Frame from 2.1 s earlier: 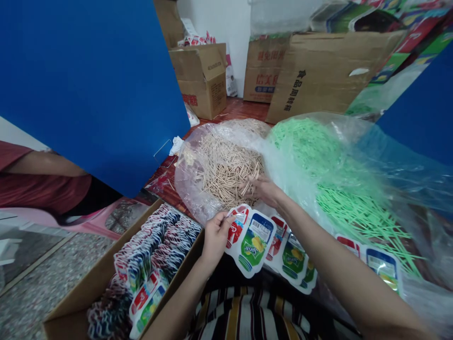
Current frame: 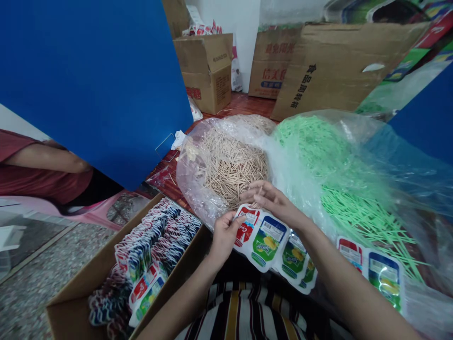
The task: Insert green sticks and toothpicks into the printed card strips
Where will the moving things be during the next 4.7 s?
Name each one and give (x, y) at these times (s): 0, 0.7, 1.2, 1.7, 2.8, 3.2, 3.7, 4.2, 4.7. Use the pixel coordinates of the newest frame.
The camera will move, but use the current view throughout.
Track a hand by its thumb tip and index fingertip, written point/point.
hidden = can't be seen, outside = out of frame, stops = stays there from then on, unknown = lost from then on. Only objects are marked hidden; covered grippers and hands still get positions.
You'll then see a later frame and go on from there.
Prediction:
red and green printed twin pouch: (259, 236) (260, 237) (273, 245) (278, 248) (307, 268) (304, 271) (311, 274) (312, 272) (312, 265)
bunch of tan toothpicks: (258, 194) hidden hidden (269, 236) (301, 286) (299, 285) hidden hidden hidden
left hand: (244, 217)/(245, 219) (249, 219)/(250, 220) (274, 245)/(268, 240) (271, 244)/(269, 240) (286, 269)/(298, 272) (283, 270)/(296, 273) (304, 268)/(300, 256) (324, 267)/(312, 257) (321, 262)/(312, 254)
right hand: (255, 201)/(245, 192) (262, 229)/(253, 208) (276, 237)/(268, 224) (292, 244)/(283, 243) (324, 294)/(305, 279) (333, 298)/(317, 285) (329, 274)/(324, 267) (329, 258)/(330, 265) (389, 227)/(376, 226)

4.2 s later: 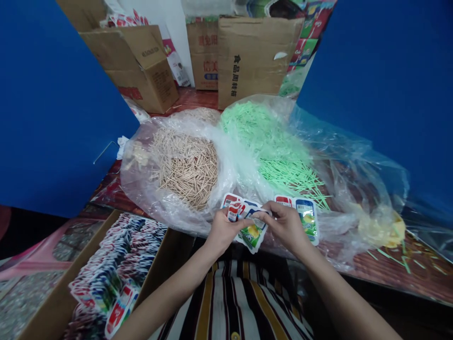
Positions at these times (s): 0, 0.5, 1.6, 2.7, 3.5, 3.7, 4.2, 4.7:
red and green printed twin pouch: (248, 228) (248, 223) (249, 224) (250, 225) (258, 222) (260, 218) (263, 211) (263, 215)
bunch of green sticks: hidden hidden hidden hidden (291, 190) (284, 191) (281, 193) hidden
left hand: (254, 220)/(248, 216) (254, 218)/(250, 214) (256, 218)/(250, 216) (258, 218)/(253, 215) (265, 213)/(259, 212) (267, 210)/(262, 208) (265, 203)/(261, 201) (268, 206)/(264, 203)
right hand: (256, 212)/(261, 217) (295, 177)/(291, 179) (284, 175)/(295, 178) unknown

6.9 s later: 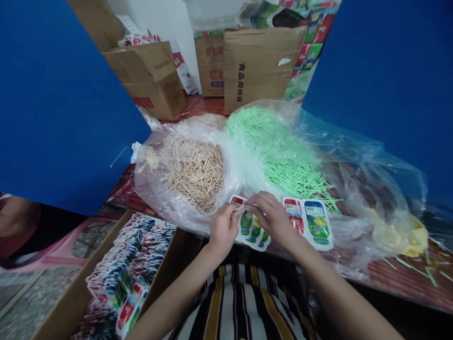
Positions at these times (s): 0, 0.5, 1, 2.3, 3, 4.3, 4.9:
red and green printed twin pouch: (242, 219) (219, 219) (189, 211) (188, 211) (185, 208) (185, 208) (182, 204)
bunch of tan toothpicks: hidden hidden hidden hidden (207, 179) (205, 178) (199, 185)
left hand: (237, 210)/(239, 214) (224, 208)/(223, 216) (204, 207)/(208, 213) (199, 208)/(203, 212) (196, 206)/(200, 209) (199, 202)/(202, 203) (200, 201)/(202, 201)
right hand: (250, 207)/(247, 204) (225, 189)/(229, 195) (210, 175)/(213, 170) (201, 181)/(205, 181) (199, 179)/(206, 183) (200, 176)/(196, 183) (204, 188)/(195, 177)

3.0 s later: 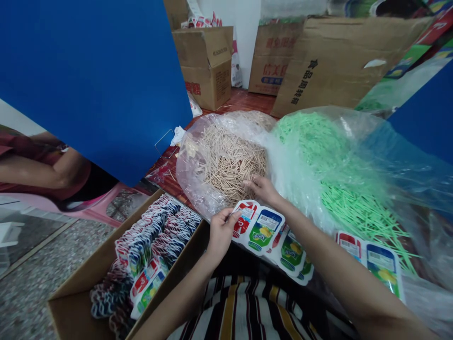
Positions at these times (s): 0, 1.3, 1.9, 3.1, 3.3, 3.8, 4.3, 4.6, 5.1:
red and green printed twin pouch: (257, 226) (261, 226) (264, 223) (309, 256) (317, 264) (319, 262) (330, 272) (337, 267) (328, 275)
bunch of tan toothpicks: (251, 184) (263, 187) (259, 196) hidden hidden hidden hidden hidden hidden
left hand: (240, 212)/(241, 216) (246, 210)/(246, 212) (250, 211)/(248, 210) (306, 250)/(296, 241) (309, 254)/(298, 246) (316, 257)/(306, 250) (327, 276)/(318, 258) (332, 262)/(323, 248) (334, 268)/(324, 258)
right hand: (242, 183)/(247, 187) (260, 184)/(249, 190) (266, 201)/(255, 184) (309, 239)/(303, 231) (316, 243)/(309, 242) (331, 251)/(326, 252) (350, 260)/(342, 263) (359, 260)/(348, 262) (351, 264)/(338, 265)

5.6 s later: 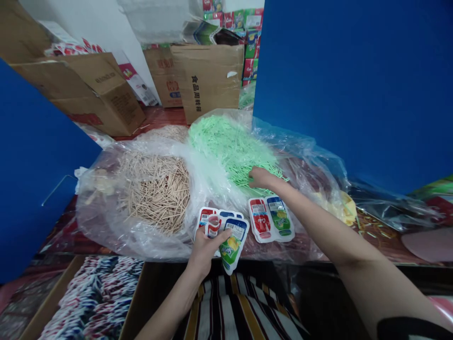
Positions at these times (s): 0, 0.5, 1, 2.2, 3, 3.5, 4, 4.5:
bunch of green sticks: hidden hidden (262, 174) (265, 167) (245, 204) (236, 208) hidden hidden
right hand: (250, 185)/(251, 180) (250, 181)/(251, 177) (254, 174)/(258, 179) (260, 165)/(257, 171) (248, 200)/(245, 200) (232, 213)/(227, 210) (233, 232)/(228, 217) (232, 228)/(232, 223)

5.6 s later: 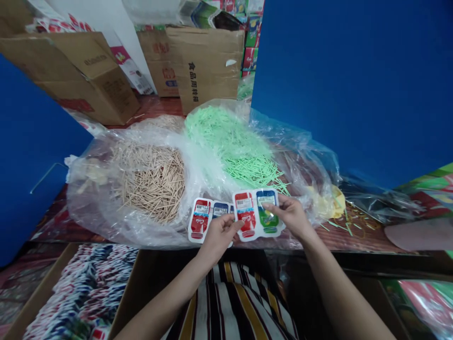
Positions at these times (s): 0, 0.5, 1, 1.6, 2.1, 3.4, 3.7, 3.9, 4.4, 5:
red and green printed twin pouch: (256, 213) (260, 208) (239, 208) stops
red and green printed twin pouch: (209, 216) (209, 221) (184, 226) (171, 231) (154, 233) (150, 231) (149, 229) (148, 230) (149, 227) (146, 220)
bunch of tan toothpicks: hidden hidden hidden hidden hidden hidden hidden (167, 179) (151, 175) (140, 188)
left hand: (240, 222)/(240, 222) (196, 214)/(193, 217) (190, 213)/(195, 216) (170, 218)/(173, 219) (157, 220)/(158, 227) (153, 216)/(157, 220) (150, 214)/(157, 219) (150, 215)/(156, 219) (153, 212)/(158, 216) (148, 209)/(152, 210)
right hand: (265, 207)/(264, 205) (268, 194)/(272, 183) (197, 206)/(193, 206) (171, 184)/(174, 187) (173, 184)/(170, 185) (157, 173)/(172, 176) unknown

